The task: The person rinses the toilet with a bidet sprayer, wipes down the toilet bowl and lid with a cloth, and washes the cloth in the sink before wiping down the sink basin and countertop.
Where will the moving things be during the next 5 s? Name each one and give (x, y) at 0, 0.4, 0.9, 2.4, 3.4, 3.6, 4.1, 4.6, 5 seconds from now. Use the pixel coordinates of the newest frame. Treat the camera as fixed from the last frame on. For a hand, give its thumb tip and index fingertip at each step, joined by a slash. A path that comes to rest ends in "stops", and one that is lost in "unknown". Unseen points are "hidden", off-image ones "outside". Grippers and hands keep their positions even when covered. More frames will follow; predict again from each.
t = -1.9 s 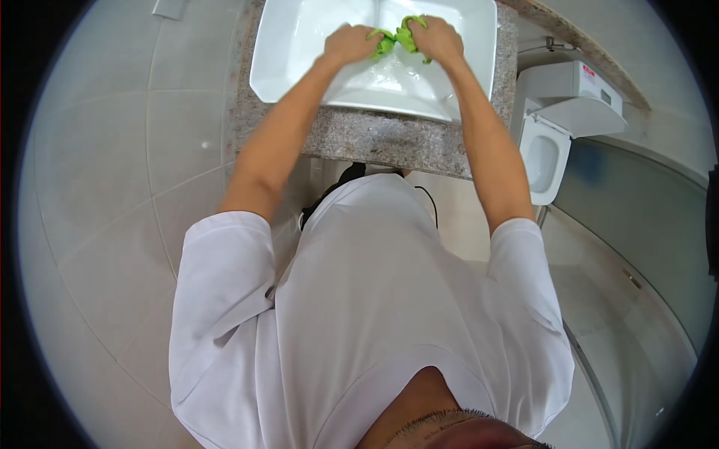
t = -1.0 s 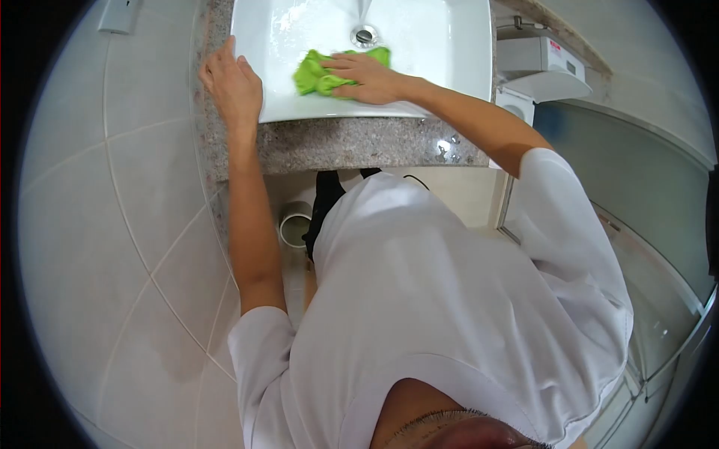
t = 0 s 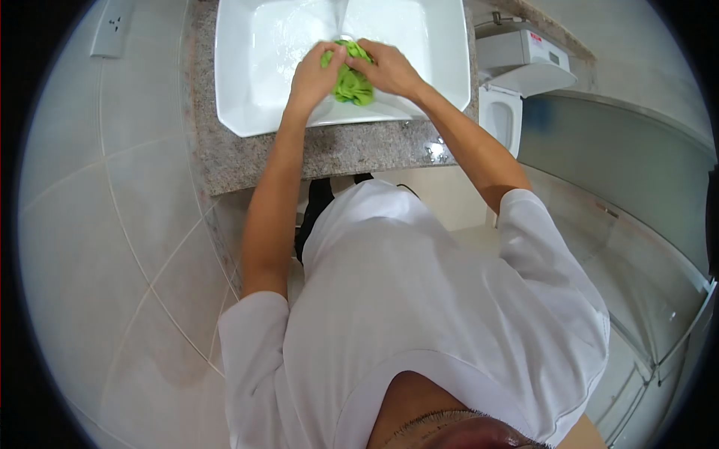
green cloth: (352, 76) (327, 35) (337, 68) (339, 53) (337, 59) (337, 59) (331, 49) (341, 41) (358, 19)
left hand: (337, 45)/(331, 44) (305, 2)/outside outside/(357, 2) outside outside outside outside outside (333, 2)/outside
right hand: (355, 55)/(365, 50) outside outside/(333, 0) outside (348, 11)/(342, 6) (340, 22)/(336, 19) (381, 17)/(391, 1) (367, 2)/(370, 1) outside

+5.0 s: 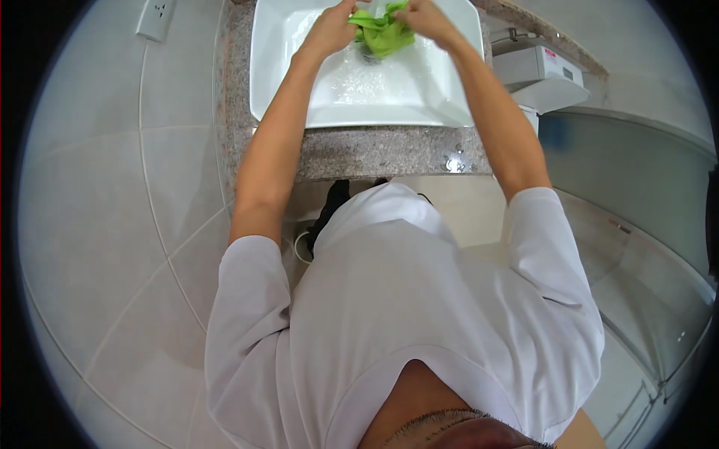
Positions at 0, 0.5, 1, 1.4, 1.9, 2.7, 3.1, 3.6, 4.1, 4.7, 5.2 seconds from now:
green cloth: (383, 31) (394, 10) (398, 19) (390, 20) (417, 45) (373, 46) (266, 67) (260, 80) (261, 80) (368, 72) (432, 76)
left hand: (360, 15)/(363, 9) (393, 12)/outside (413, 34)/(396, 16) (387, 0)/(383, 4) (404, 5)/(410, 22) (377, 23)/(369, 24) (237, 43)/(239, 52) (240, 53)/(239, 65) (242, 53)/(239, 62) (368, 39)/(363, 37) (440, 30)/(437, 50)
right hand: (397, 9)/(399, 14) outside (418, 2)/(398, 6) (403, 4)/(395, 10) (407, 25)/(402, 27) (378, 34)/(373, 30) (326, 33)/(338, 12) (313, 60)/(310, 35) (375, 116)/(366, 106) (368, 112)/(364, 73) (426, 91)/(428, 87)

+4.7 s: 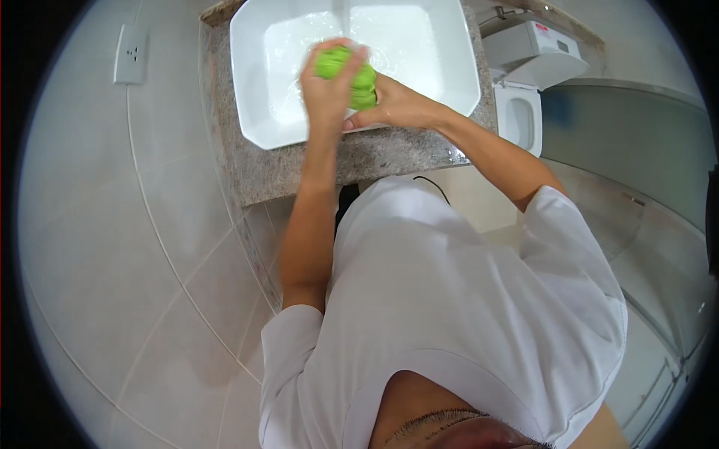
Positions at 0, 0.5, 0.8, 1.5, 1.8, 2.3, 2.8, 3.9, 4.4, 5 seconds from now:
green cloth: (351, 76) (422, 69) (466, 50) (445, 71) (423, 77) (323, 82) (225, 118) (245, 130) (248, 116) (244, 109)
green cloth: hidden hidden hidden hidden hidden (410, 73) (325, 66) (367, 108) (311, 81) (279, 68)
left hand: (342, 44)/(338, 42) (419, 21)/(420, 42) outside outside (408, 57)/(407, 51) (297, 84)/(308, 63) (200, 117)/(207, 92) (222, 118)/(222, 119) (227, 109)/(225, 117) (220, 113)/(221, 122)
right hand: (355, 119)/(347, 78) (416, 86)/(417, 81) (463, 74)/(460, 65) (456, 93)/(461, 75) (447, 81)/(441, 75) (426, 39)/(407, 38) (345, 28)/(327, 28) (351, 104)/(355, 99) (326, 86)/(307, 76) (295, 64)/(276, 65)

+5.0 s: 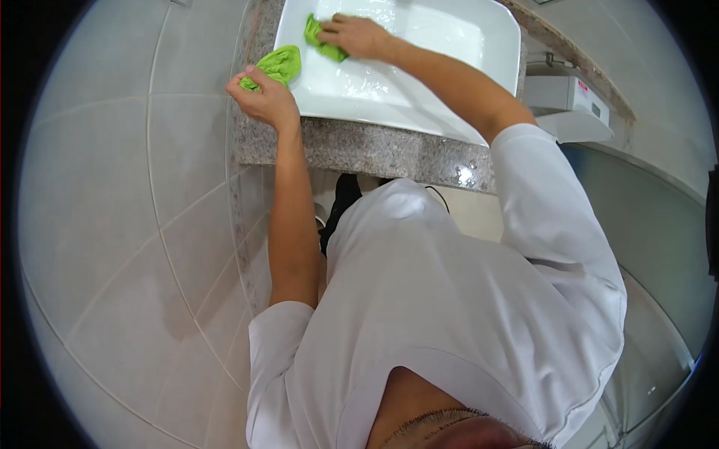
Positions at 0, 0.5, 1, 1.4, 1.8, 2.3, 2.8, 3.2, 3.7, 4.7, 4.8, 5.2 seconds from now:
green cloth: (276, 66) (274, 69) (276, 69) (275, 70) (276, 70) (276, 70) (278, 69) (280, 69) (278, 70) (262, 70) stops
green cloth: (322, 38) (399, 9) (454, 21) (436, 63) (469, 95) (473, 38) (482, 21) (362, 18) (317, 24) (332, 91) (351, 82) (339, 54)
left hand: (251, 63)/(248, 72) (252, 62)/(248, 70) (255, 61)/(250, 68) (255, 62)/(250, 69) (256, 62)/(251, 69) (256, 62)/(251, 69) (258, 57)/(253, 64) (258, 59)/(252, 66) (255, 61)/(251, 68) (236, 81)/(238, 84) (237, 80)/(238, 83) (240, 76)/(241, 80)
right hand: (339, 39)/(321, 34) (417, 16)/(401, 10) (461, 22)/(453, 10) (445, 71)/(447, 53) (473, 93)/(474, 82) (462, 46)/(470, 41) (457, 17)/(484, 19) (377, 24)/(366, 12) (325, 31)/(317, 22) (352, 91)/(330, 87) (366, 77)/(346, 72) (350, 66)/(335, 56)

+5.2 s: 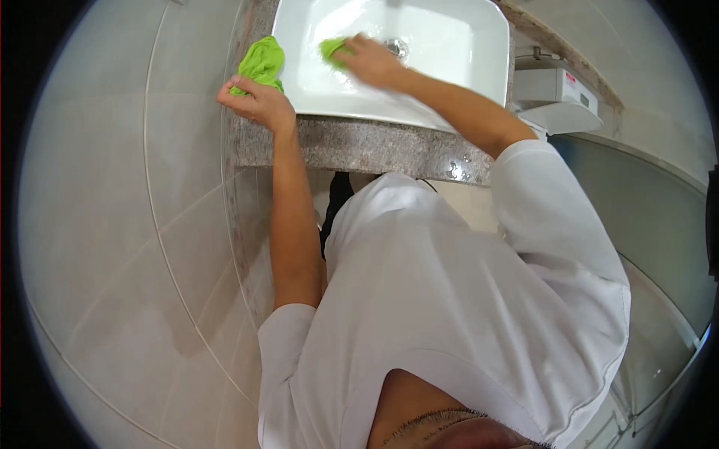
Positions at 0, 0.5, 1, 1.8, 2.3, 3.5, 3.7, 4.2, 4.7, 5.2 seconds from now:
green cloth: (334, 51) (392, 61) (440, 37) (406, 16) (344, 29) (461, 31) (424, 52) (393, 16) outside (340, 69)
left hand: (237, 72)/(238, 77) (240, 70)/(239, 74) (238, 71)/(238, 75) (244, 66)/(242, 73) (247, 62)/(243, 69) (268, 54)/(251, 60) (268, 51)/(252, 58) (268, 52)/(251, 59) (265, 53)/(252, 59) (265, 42)/(257, 49)
right hand: (345, 62)/(330, 53) (403, 75)/(391, 64) (429, 45)/(437, 34) (411, 31)/(412, 14) (343, 28)/(350, 20) (440, 38)/(446, 19) (401, 60)/(415, 36) (378, 0)/(379, 4) outside (334, 68)/(320, 51)

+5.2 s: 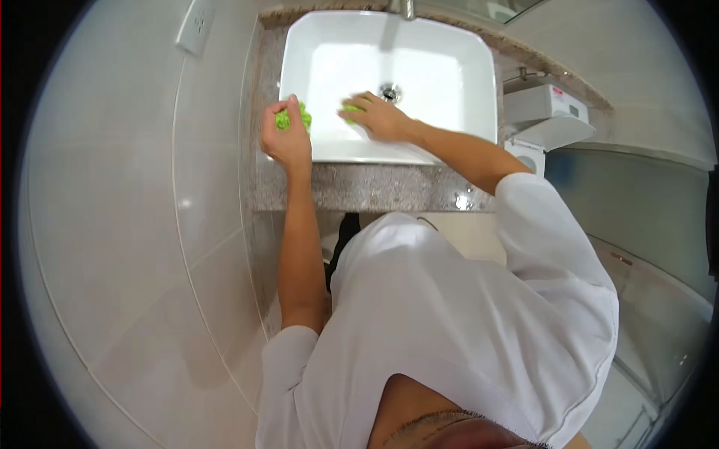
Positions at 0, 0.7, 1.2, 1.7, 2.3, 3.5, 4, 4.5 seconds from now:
green cloth: (293, 117) hidden hidden hidden (321, 116) hidden outside hidden
green cloth: (352, 112) (412, 47) (403, 56) (395, 65) (354, 75) hidden (411, 45) hidden
left hand: (289, 89)/(282, 96) outside unknown
right hand: (346, 111)/(333, 97) (404, 38)/(416, 39) unknown

